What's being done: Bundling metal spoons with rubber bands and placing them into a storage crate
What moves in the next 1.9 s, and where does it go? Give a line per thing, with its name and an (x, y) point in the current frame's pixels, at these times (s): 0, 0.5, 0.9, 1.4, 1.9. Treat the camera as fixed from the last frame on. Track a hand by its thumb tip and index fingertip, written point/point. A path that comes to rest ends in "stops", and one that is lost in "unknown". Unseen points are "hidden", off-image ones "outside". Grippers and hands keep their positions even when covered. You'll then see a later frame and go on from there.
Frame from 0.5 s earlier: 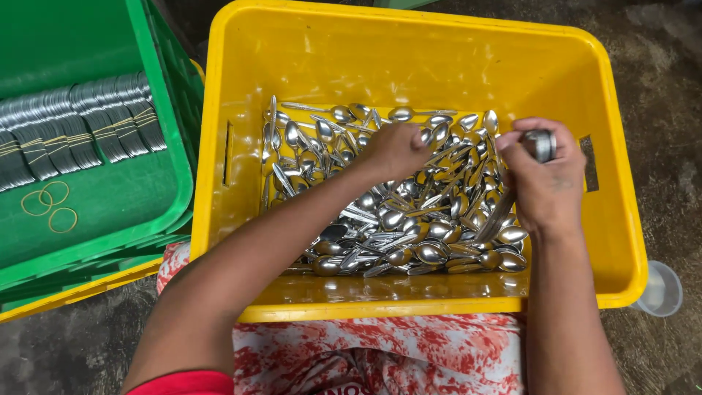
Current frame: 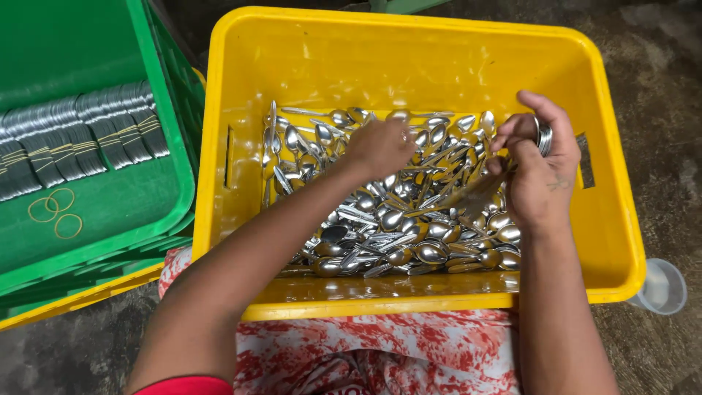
stack of metal spoons: (516, 162) (496, 164) (477, 157) (505, 156) (509, 158)
left hand: (412, 140)/(403, 149) (382, 166)/(374, 163) (425, 109)/(423, 134) (387, 177)/(401, 175) (360, 172)/(359, 173)
right hand: (513, 141)/(522, 96) (469, 155)/(479, 130) (463, 149)/(459, 128) (508, 136)/(504, 114) (510, 137)/(505, 119)

